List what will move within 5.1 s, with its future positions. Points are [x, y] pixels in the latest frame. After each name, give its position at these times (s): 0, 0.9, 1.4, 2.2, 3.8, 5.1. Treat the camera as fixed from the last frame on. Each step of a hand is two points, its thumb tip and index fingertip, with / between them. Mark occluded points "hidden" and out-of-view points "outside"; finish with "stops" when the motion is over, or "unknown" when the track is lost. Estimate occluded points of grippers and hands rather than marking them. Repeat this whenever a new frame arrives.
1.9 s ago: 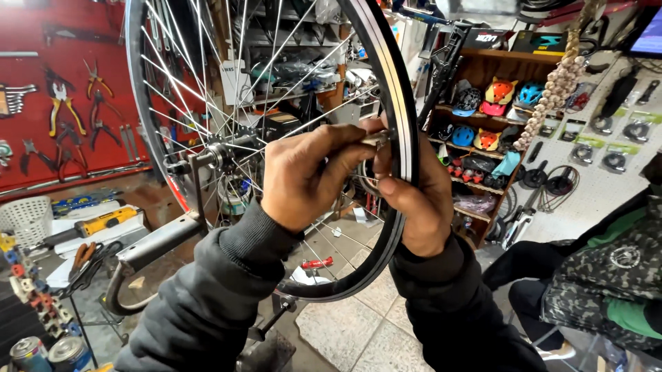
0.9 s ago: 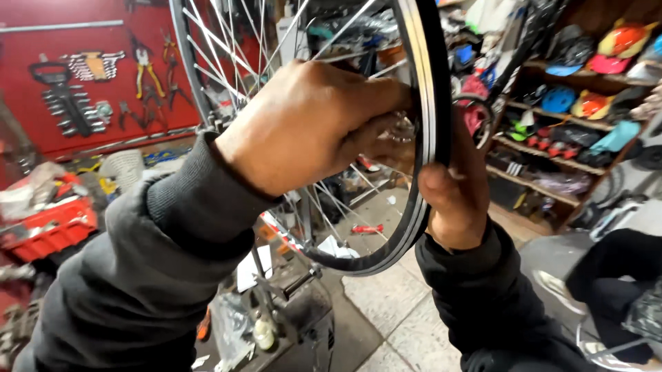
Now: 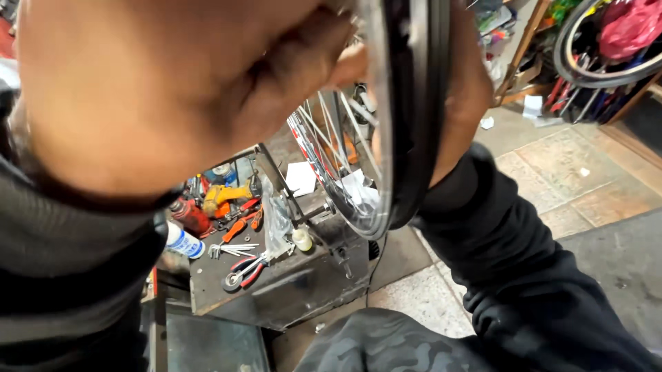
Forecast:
black spoked bicycle wheel: [378, 103] [322, 115] [308, 125] [309, 132] stops
round silver spoke wrench: hidden [102, 243] [150, 264] [167, 269] [179, 270] [197, 281]
left hand: [314, 59]/[307, 42] [101, 242]/[83, 232] [144, 267]/[137, 257] [166, 271]/[161, 264] [189, 264]/[183, 270] [211, 273]/[203, 280]
right hand: [372, 78]/[383, 28] [354, 202]/[338, 196] [356, 206]/[340, 202] [354, 111]/[354, 110] [349, 190]/[339, 167] [365, 183]/[342, 167]

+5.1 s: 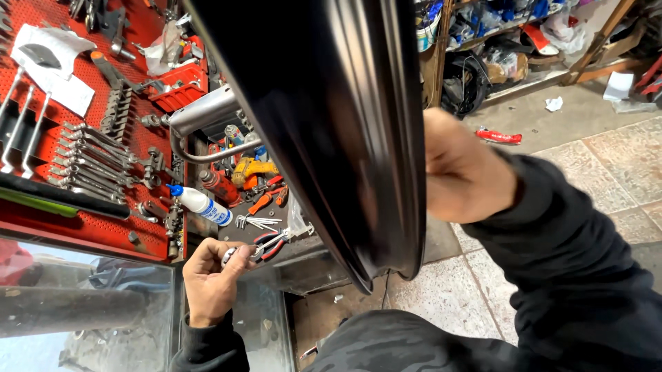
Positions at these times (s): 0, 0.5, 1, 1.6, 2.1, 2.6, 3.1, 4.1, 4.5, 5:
black spoked bicycle wheel: [336, 124] [349, 122] [376, 121] [343, 128] [301, 126] [306, 130] [286, 113] [264, 113] [301, 116] [305, 114]
round silver spoke wrench: [230, 256] [235, 255] [237, 255] [243, 254] [245, 257] [248, 257] [297, 236] [286, 237] [281, 238] [270, 246]
left hand: [242, 250]/[235, 256] [247, 250]/[238, 257] [252, 251]/[241, 259] [257, 251]/[245, 260] [258, 252]/[248, 260] [262, 252]/[250, 261] [317, 230]/[308, 221] [342, 232]/[334, 215] [302, 230]/[283, 236] [291, 236]/[272, 241]
right hand: [398, 181]/[374, 162] [385, 168]/[370, 144] [448, 118]/[430, 89] [389, 190]/[382, 187] [364, 156]/[352, 147] [413, 70]/[374, 56] [395, 243]/[387, 248] [355, 240]/[349, 216] [412, 270]/[394, 266] [364, 157]/[339, 144]

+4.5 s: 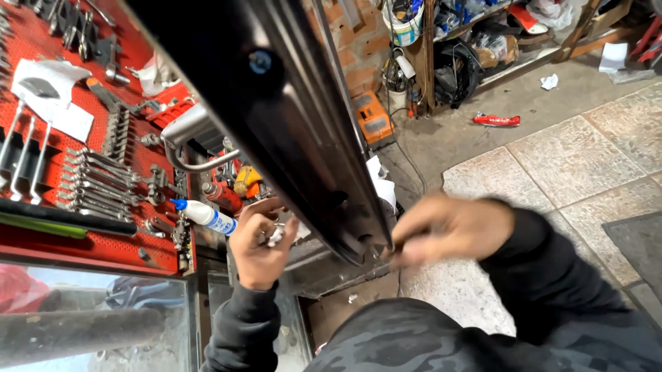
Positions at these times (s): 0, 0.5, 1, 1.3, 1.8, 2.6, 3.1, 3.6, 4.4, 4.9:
black spoked bicycle wheel: [279, 114] [280, 110] [270, 128] [266, 127] [253, 129] [224, 126] [239, 123] [238, 121] [443, 58] [426, 29]
round silver spoke wrench: [275, 236] [266, 246] [271, 247] [272, 244] [271, 244] [269, 244] [268, 245] [267, 240] [285, 228] hidden
left hand: [295, 226]/[276, 234] [286, 234]/[268, 241] [291, 234]/[283, 230] [285, 237]/[271, 244] [282, 236]/[276, 239] [285, 241]/[281, 233] [283, 236]/[282, 232] [282, 233]/[277, 232] [307, 221]/[291, 226] unknown
right hand: [402, 253]/[387, 252] [341, 146]/[316, 136] [385, 7]/[356, 27] [348, 111]/[339, 107] [353, 173]/[330, 174] [349, 156]/[329, 134] [322, 142]/[299, 118] [341, 173]/[318, 99] [381, 150]/[377, 144] [478, 162]/[442, 164]

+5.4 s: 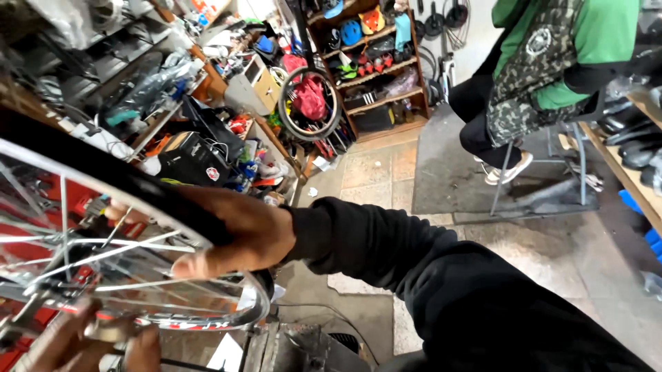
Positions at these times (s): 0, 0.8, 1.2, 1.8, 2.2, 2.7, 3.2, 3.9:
black spoked bicycle wheel: [103, 238] outside outside outside outside [142, 224] outside outside
round silver spoke wrench: hidden [55, 190] [70, 186] [76, 165] [109, 163] [119, 190] [117, 199] [99, 195]
right hand: [184, 274]/[143, 209] [173, 201]/[136, 149] [177, 197]/[140, 144] [165, 197]/[131, 150] [163, 219]/[139, 164] [177, 250]/[155, 209] [172, 247]/[142, 178] [169, 247]/[105, 158]

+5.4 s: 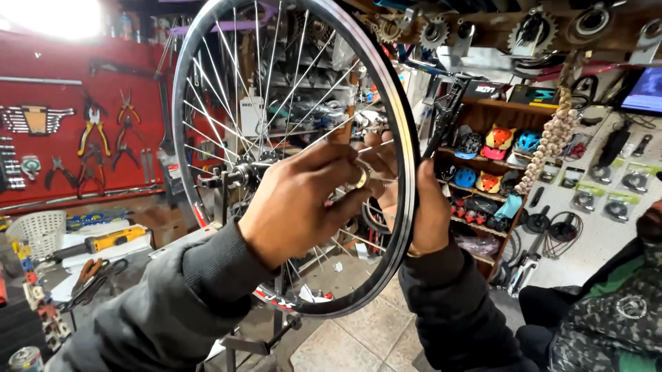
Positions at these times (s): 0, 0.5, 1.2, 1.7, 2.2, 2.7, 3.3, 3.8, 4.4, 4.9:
black spoked bicycle wheel: [281, 145] [281, 155] [308, 131] [368, 138] [348, 148] [356, 197] [271, 259] [237, 270] [183, 277] [275, 242]
round silver spoke wrench: [358, 177] [380, 186] [374, 181] [383, 186] [376, 184] [329, 225] outside outside outside outside
left hand: [365, 198]/[364, 180] [380, 208]/[377, 182] [371, 201]/[381, 167] [387, 193]/[379, 186] [380, 188]/[369, 180] [343, 238]/[324, 218] outside outside outside outside
right hand: [429, 163]/[386, 136] [431, 158]/[383, 138] [409, 160]/[372, 137] [422, 172]/[393, 151] [413, 166]/[378, 149] [429, 189]/[371, 181] [294, 312]/[273, 309] [298, 328]/[285, 324] [280, 307]/[275, 312] [313, 228]/[311, 237]

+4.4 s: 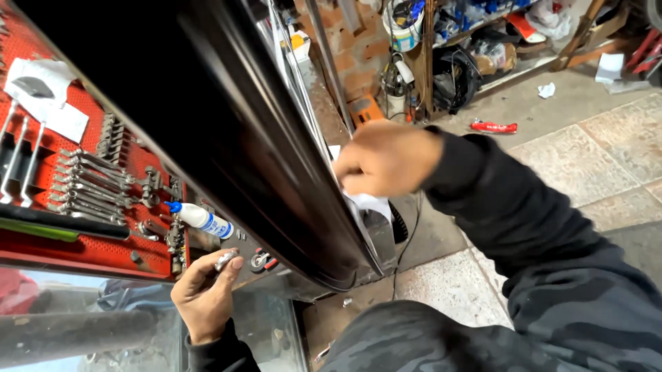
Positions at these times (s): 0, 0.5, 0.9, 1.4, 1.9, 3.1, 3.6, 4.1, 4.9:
black spoked bicycle wheel: [238, 129] [259, 130] [253, 128] [263, 131] [256, 128] [333, 125] [333, 112] [306, 109] [311, 89]
round silver spoke wrench: [227, 258] [237, 259] [226, 254] [235, 249] [253, 243] hidden hidden hidden hidden
left hand: [237, 260]/[228, 252] [246, 260]/[238, 254] [236, 259]/[221, 245] [251, 251]/[230, 234] [261, 254]/[246, 253] unknown
right hand: [349, 182]/[346, 184] [338, 111]/[343, 123] [341, 161]/[334, 155] [347, 81]/[318, 82] [348, 162]/[340, 157] [365, 234]/[350, 212] [373, 218]/[366, 204] [367, 222]/[361, 208] [528, 205]/[497, 188]

